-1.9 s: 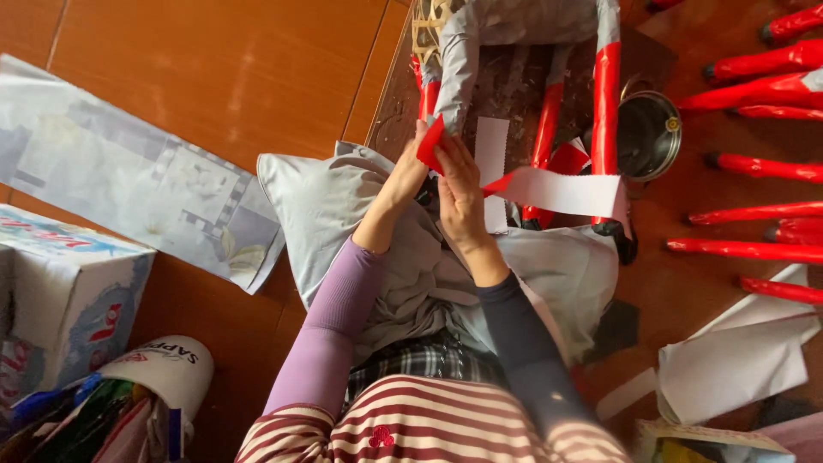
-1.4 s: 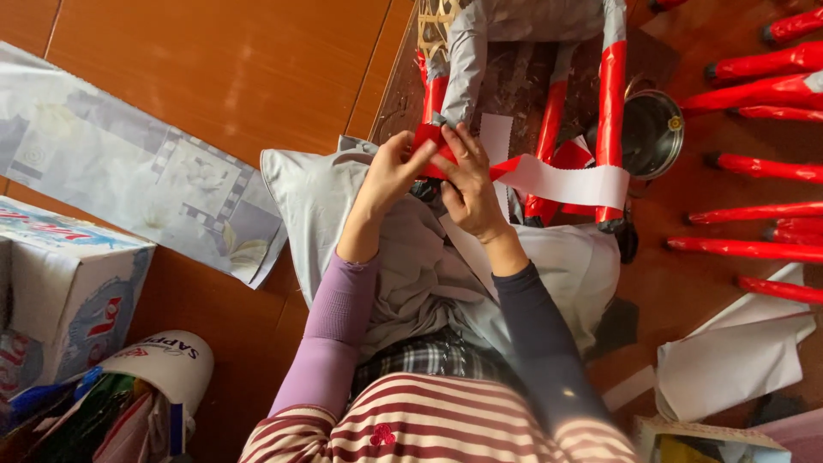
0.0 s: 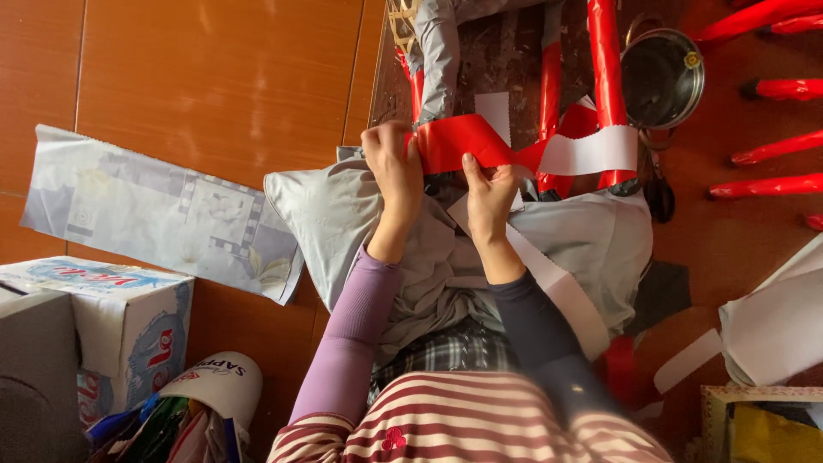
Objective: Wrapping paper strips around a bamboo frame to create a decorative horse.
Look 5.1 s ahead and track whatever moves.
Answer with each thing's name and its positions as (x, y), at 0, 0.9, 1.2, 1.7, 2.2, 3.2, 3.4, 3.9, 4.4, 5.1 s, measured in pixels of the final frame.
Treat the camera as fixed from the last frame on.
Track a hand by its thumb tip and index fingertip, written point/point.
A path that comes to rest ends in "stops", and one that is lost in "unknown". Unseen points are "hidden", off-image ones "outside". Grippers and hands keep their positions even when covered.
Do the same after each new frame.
bamboo horse frame with red legs: (508, 32) (514, 56) (519, 62) (517, 50) (521, 43) (515, 9) (516, 0) outside (499, 21) (495, 28)
red paper strip with white back: (514, 154) (523, 156) (528, 150) (529, 143) (534, 115) (417, 136) (415, 140) (391, 120) (353, 117) (493, 134)
left hand: (411, 138)/(405, 126) (454, 148)/(452, 133) (455, 148)/(452, 135) (456, 147)/(453, 135) (425, 136)/(448, 127) (385, 138)/(373, 136) (409, 152)/(419, 179) (398, 144)/(399, 139) (394, 105)/(387, 75) (435, 148)/(427, 133)
right hand: (467, 155)/(469, 153) (478, 163)/(479, 153) (453, 194)/(460, 186) (458, 180)/(468, 190) (437, 138)/(474, 108) (450, 116)/(426, 126) (450, 114)/(422, 125) (459, 102)/(431, 120) (420, 161)/(452, 119) (458, 144)/(453, 143)

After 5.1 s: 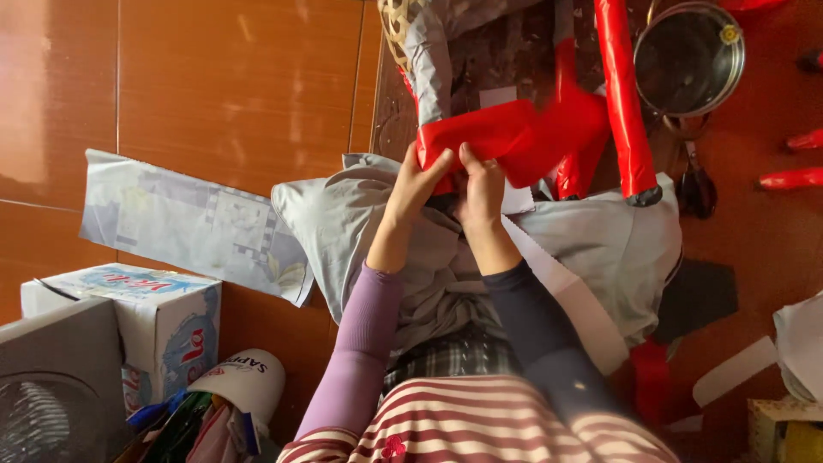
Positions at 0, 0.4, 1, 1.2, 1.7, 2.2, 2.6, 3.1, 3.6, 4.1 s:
bamboo horse frame with red legs: (502, 26) (512, 26) (513, 19) (514, 19) (505, 10) (491, 8) (480, 11) (467, 12) (461, 13) (468, 5)
red paper strip with white back: (502, 135) (468, 147) (420, 145) (382, 129) (514, 64) (474, 113) (423, 119) (336, 66) (497, 71) (454, 101)
left hand: (443, 151)/(435, 136) (460, 166)/(434, 142) (459, 174)/(403, 121) (391, 115)/(317, 84) (488, 119)/(502, 54) (456, 144)/(423, 107) (466, 150)/(419, 100) (379, 77)/(322, 52) (441, 102)/(397, 60) (461, 119)/(415, 81)
right hand: (466, 146)/(461, 145) (476, 171)/(472, 185) (438, 113)/(432, 134) (438, 118)/(428, 128) (474, 125)/(478, 110) (479, 143)/(469, 141) (434, 82)/(425, 95) (440, 84)/(435, 78) (472, 91)/(471, 79) (494, 95)/(487, 111)

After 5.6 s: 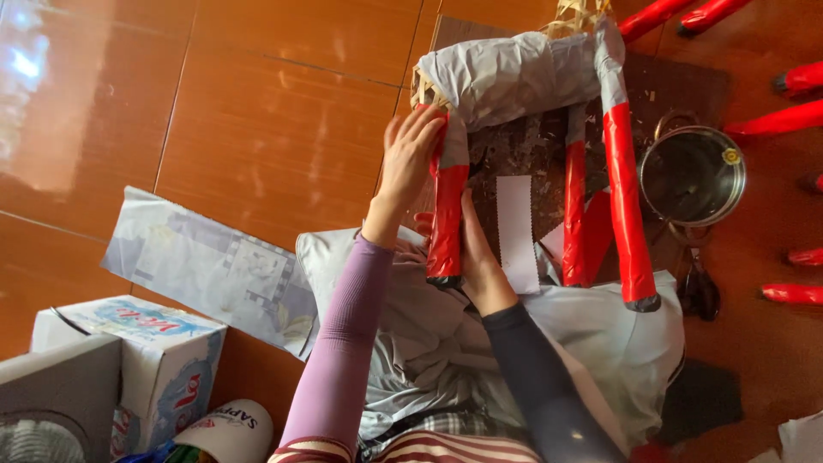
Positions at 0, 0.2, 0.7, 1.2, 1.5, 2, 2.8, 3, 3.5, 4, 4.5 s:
bamboo horse frame with red legs: (517, 103) (521, 102) (521, 100) (446, 83) (357, 74) (369, 123) (358, 130) (344, 156) stops
red paper strip with white back: (442, 174) (444, 165) (450, 186) (447, 190) (434, 215) (434, 228) (425, 225) (415, 253) stops
second red paper strip with white back: (585, 386) (585, 386) (585, 386) (585, 386) (585, 386) (585, 386) (585, 386) (585, 386) (509, 339) (488, 304) (506, 294)
left hand: (438, 138)/(439, 115) (441, 138)/(441, 120) (453, 120)/(436, 99) (391, 252)/(364, 197) (336, 273)/(277, 217) (357, 284)/(308, 230) (319, 273)/(288, 233) (300, 279)/(273, 252) (487, 352)/(490, 336) (444, 259)/(433, 235) (410, 243)/(405, 226)
right hand: (473, 190)/(434, 192) (474, 192)/(436, 197) (456, 226)/(452, 198) (463, 276)/(437, 218) (444, 329)/(444, 243) (443, 316)/(444, 242) (447, 346)/(454, 249) (456, 321)/(458, 253) (512, 304)/(514, 297) (498, 310)/(503, 294) (554, 349)/(550, 344)

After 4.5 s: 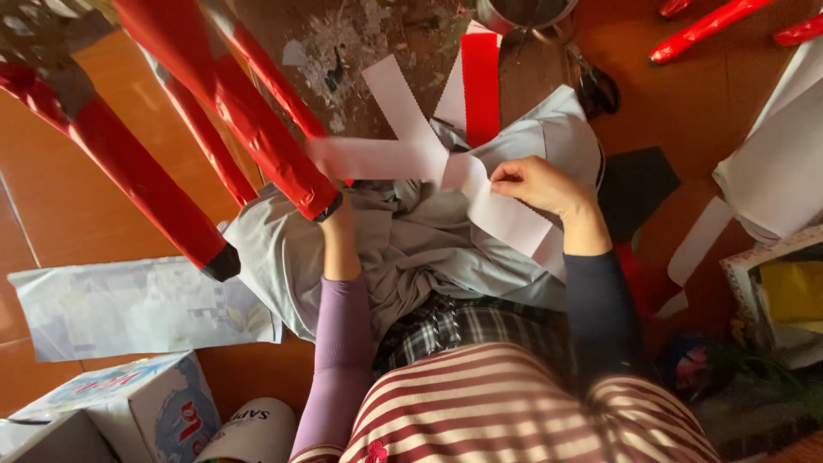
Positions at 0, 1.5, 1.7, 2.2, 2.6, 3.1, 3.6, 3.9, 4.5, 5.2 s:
second red paper strip with white back: (450, 174) (469, 159) (474, 180) (485, 191) (470, 179) (471, 184) (430, 35) (405, 95) (404, 105) (408, 94)
thin glue brush stick: hidden hidden hidden hidden hidden hidden hidden hidden (497, 45) (416, 93)
left hand: (316, 158)/(304, 145) (450, 208)/(459, 187) (453, 207)/(459, 183) (467, 211)/(465, 176) (451, 198)/(450, 173) (431, 183)/(404, 146) (423, 180)/(398, 150) (411, 157)/(396, 146) (398, 153)/(400, 158) (400, 160)/(398, 148)
right hand: (493, 189)/(491, 188) (500, 162)/(498, 155) (433, 250)/(429, 246) (426, 364)/(419, 353) (418, 371)/(404, 366) (448, 163)/(450, 153) outside (520, 36)/(538, 11) (511, 88)/(508, 72) (456, 104)/(443, 90)

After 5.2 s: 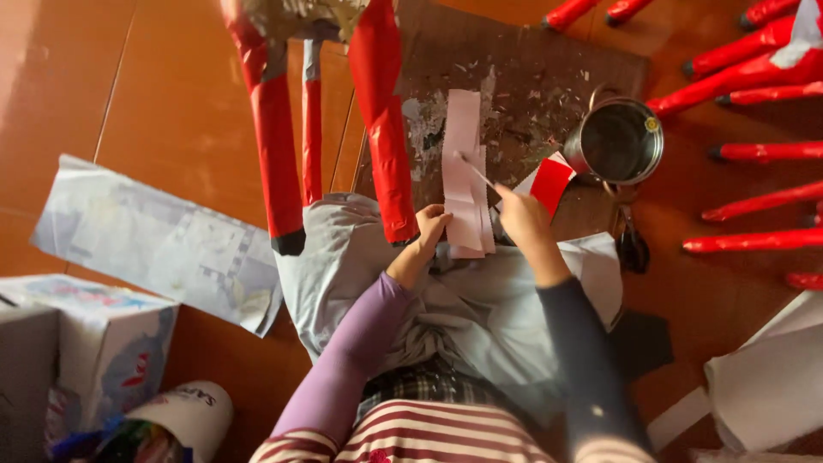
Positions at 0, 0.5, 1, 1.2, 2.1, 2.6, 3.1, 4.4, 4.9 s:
second red paper strip with white back: (463, 174) (456, 175) (458, 161) (458, 161) (448, 187) (449, 185) (450, 187) (495, 189) (304, 261)
thin glue brush stick: (480, 175) (468, 184) (484, 264) (480, 244) (461, 162) (455, 145) (479, 139) (633, 163) (633, 163)
left hand: (445, 220)/(446, 210) (449, 224)/(451, 223) (443, 209)/(456, 211) (443, 209)/(459, 212) (435, 244)/(446, 247) (436, 245)/(447, 249) (437, 231)/(454, 230) (471, 194)/(495, 183) (233, 245)/(230, 210)
right hand: (508, 197)/(501, 182) (481, 207)/(480, 186) (501, 299)/(497, 284) (490, 310)/(490, 295) (476, 190)/(472, 173) (468, 183)/(467, 161) (493, 185)/(495, 164) (515, 237)/(521, 238) (471, 320)/(472, 310)

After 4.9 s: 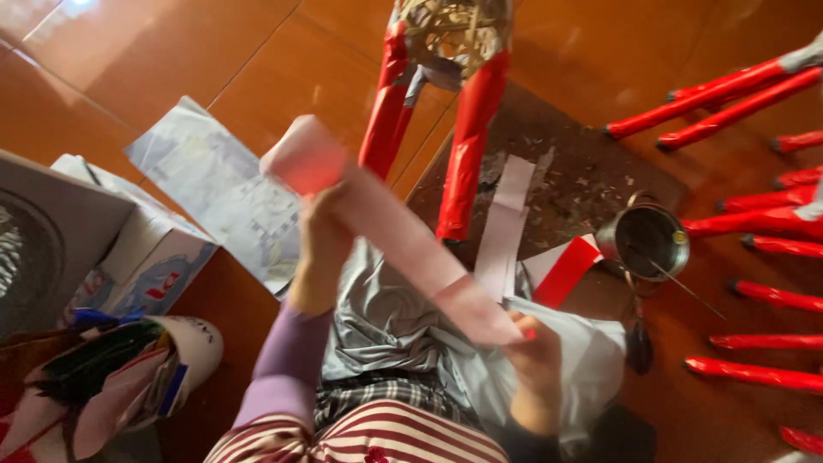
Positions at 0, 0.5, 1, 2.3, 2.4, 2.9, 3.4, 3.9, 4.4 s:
bamboo horse frame with red legs: (444, 71) (444, 71) (444, 71) (450, 55) (452, 50) (467, 47) (471, 61) stops
red paper strip with white back: (463, 167) (463, 167) (463, 167) (463, 167) (463, 167) (474, 193) (478, 206) stops
second red paper strip with white back: (392, 231) (402, 205) (424, 63) (451, 72) (451, 58) (424, 17) (427, 38) (430, 41) (432, 48)
left hand: (348, 191)/(356, 162) (345, 204)/(350, 195) (355, 56)/(353, 44) (430, 75)/(436, 64) (428, 77)/(442, 59) (416, 21)/(410, 9) (412, 20)/(418, 20) (419, 7)/(412, 0) (417, 14)/(428, 16)
right hand: (506, 350)/(510, 342) (455, 193)/(447, 185) (490, 46)/(483, 40) (484, 66)/(478, 64) (478, 48)/(471, 49) (453, 58)/(445, 53) stops

